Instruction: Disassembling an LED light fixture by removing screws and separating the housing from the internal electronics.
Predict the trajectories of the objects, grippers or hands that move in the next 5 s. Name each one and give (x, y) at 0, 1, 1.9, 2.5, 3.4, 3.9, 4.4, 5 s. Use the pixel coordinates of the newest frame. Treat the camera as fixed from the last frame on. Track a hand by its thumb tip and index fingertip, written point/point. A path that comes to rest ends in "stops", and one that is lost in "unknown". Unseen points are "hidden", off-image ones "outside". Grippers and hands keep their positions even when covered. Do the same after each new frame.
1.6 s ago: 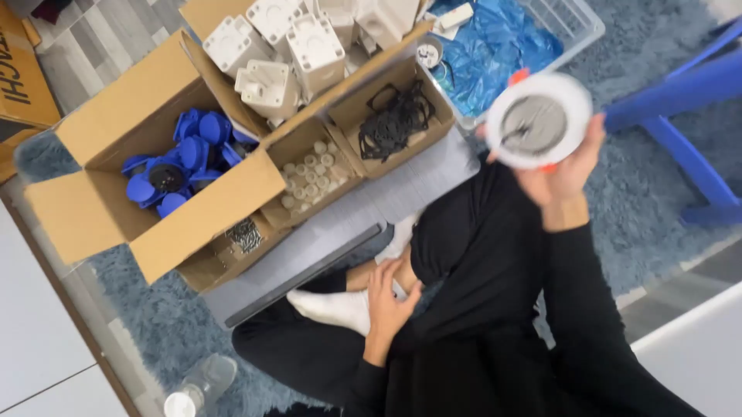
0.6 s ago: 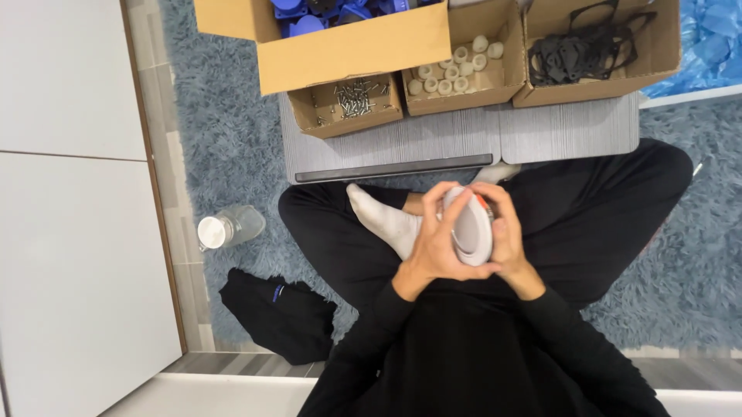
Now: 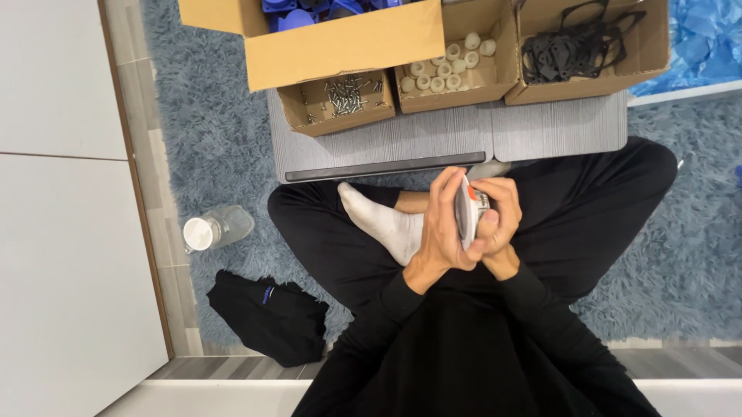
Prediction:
grey metal LED housing with orange clips: (480, 208) (525, 175) (486, 200) (473, 151) stops
white plastic trim ring: (466, 212) (386, 151) stops
orange-handled screwdriver: hidden hidden hidden (646, 211) (636, 187) (622, 158) (602, 148) (572, 130)
left hand: (488, 244)/(461, 170) (367, 165)/(355, 138) (507, 230)/(490, 169) (492, 168)/(466, 116) (492, 173)/(465, 123) stops
right hand: (490, 217)/(472, 182) (572, 163)/(539, 143) (536, 182)/(503, 176) (627, 219)/(643, 226) unknown

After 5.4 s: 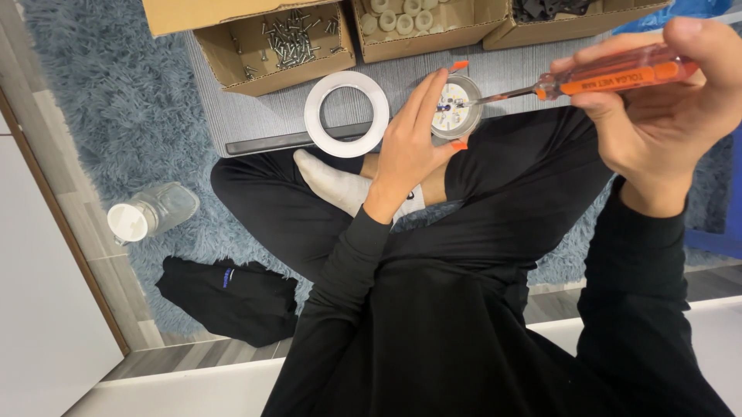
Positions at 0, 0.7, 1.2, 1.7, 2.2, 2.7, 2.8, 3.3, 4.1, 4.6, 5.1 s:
orange-handled screwdriver: (576, 83) (575, 94) (563, 101) (558, 102) (552, 104) (556, 100) (557, 99) (558, 95) (568, 78) (557, 88) (555, 84)
right hand: (577, 87)/(669, 28) (583, 107)/(695, 47) (575, 111)/(678, 59) (572, 116)/(662, 60) (545, 123)/(646, 65) (553, 116)/(647, 53) (566, 108)/(645, 56) (565, 100)/(661, 34) (588, 80)/(697, 24) (572, 96)/(659, 50) (560, 96)/(673, 30)

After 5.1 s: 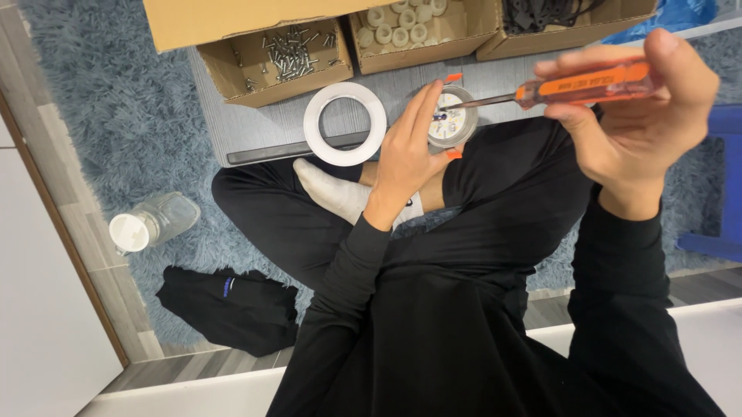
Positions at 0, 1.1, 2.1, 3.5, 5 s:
grey metal LED housing with orange clips: (449, 117) (450, 116) (450, 117) (403, 157) (409, 156)
orange-handled screwdriver: (545, 93) (552, 86) (557, 95) (562, 217) (580, 194)
left hand: (465, 132)/(439, 87) (468, 138)/(438, 88) (469, 137)/(440, 87) (368, 151)/(434, 147) (382, 159)/(435, 144)
right hand: (550, 104)/(652, 41) (558, 91)/(658, 29) (527, 111)/(642, 39) (631, 204)/(617, 180) (691, 247)/(714, 191)

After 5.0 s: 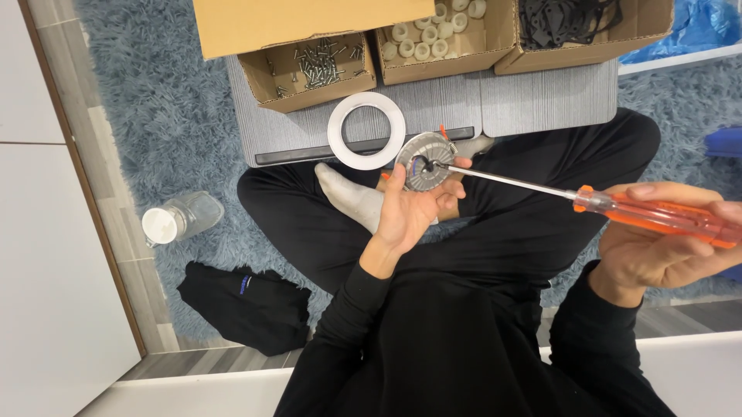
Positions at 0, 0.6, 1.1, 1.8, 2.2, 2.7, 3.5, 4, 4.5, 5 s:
grey metal LED housing with orange clips: (425, 161) (419, 160) (413, 157) (412, 155) (414, 157) (415, 157) (405, 168) (441, 227) (435, 201) (432, 185)
orange-handled screwdriver: (591, 200) (562, 217) (558, 219) (559, 223) (559, 219) (552, 225) (542, 238) (541, 190) (494, 201) (490, 187)
left hand: (399, 162)/(451, 151) (401, 164)/(429, 137) (396, 162)/(424, 133) (393, 160)/(428, 143) (395, 160)/(428, 142) (394, 160)/(429, 145) (391, 178)/(423, 155) (418, 229)/(432, 185) (419, 207)/(410, 194) (423, 197)/(402, 176)
right hand: (701, 255)/(724, 200) (591, 256)/(678, 248) (590, 263)/(665, 254) (597, 267)/(668, 258) (602, 267)/(668, 252) (588, 262)/(648, 260) (581, 273)/(632, 267) (532, 190)/(531, 157) (458, 217)/(469, 189) (451, 199)/(479, 186)

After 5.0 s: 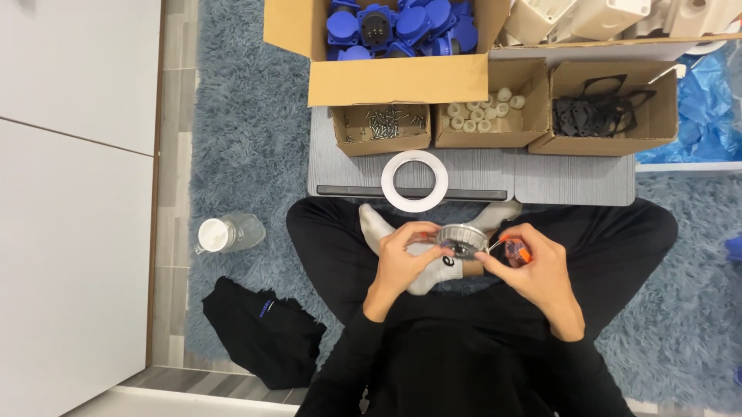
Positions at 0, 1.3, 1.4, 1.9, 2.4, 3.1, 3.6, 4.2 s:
grey metal LED housing with orange clips: (461, 241) hidden hidden hidden outside stops
white plastic trim ring: (415, 181) (415, 181) (415, 181) (415, 181) (415, 181) (415, 181) (416, 179) (435, 182)
orange-handled screwdriver: (514, 250) (510, 252) (511, 248) (526, 234) (530, 233) (531, 231) (523, 237) (571, 199)
left hand: (453, 250)/(436, 229) (421, 159)/(414, 142) (458, 230)/(456, 220) (444, 212)/(442, 206) (457, 224)/(462, 211) (505, 142)/(505, 107) (427, 219)/(425, 188) (408, 188)/(418, 177)
right hand: (477, 256)/(503, 248) (486, 254)/(495, 244) (488, 254)/(502, 246) (506, 236)/(519, 243) (512, 236)/(520, 243) (513, 235)/(520, 244) (509, 237)/(520, 236) (515, 189)/(527, 179)

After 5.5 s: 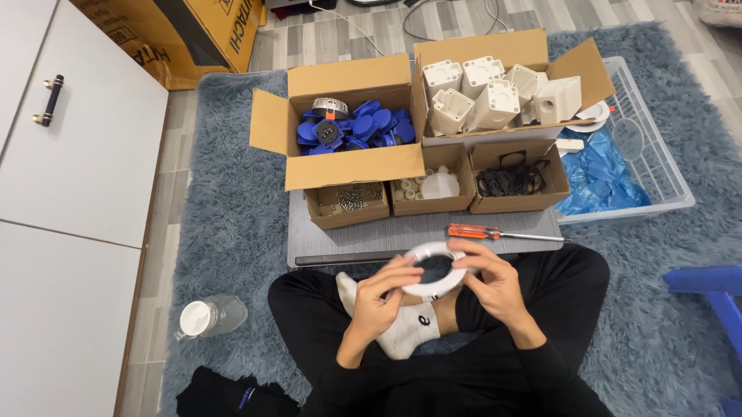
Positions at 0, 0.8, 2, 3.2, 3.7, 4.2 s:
white plastic trim ring: (434, 269) (432, 262) (463, 101) stops
assembled white downlight with orange clips: (591, 115) (591, 115) hidden hidden (620, 126) (639, 298)
left hand: (408, 281)/(422, 279) (404, 275)/(398, 258) (396, 306)/(398, 303) (397, 295)/(397, 299) (399, 291)/(399, 295) (430, 310)/(429, 293)
right hand: (452, 273)/(452, 263) (462, 262)/(459, 255) (570, 212)/(567, 208) (593, 134)/(592, 127) (627, 142)/(631, 137) (685, 318)/(671, 330)

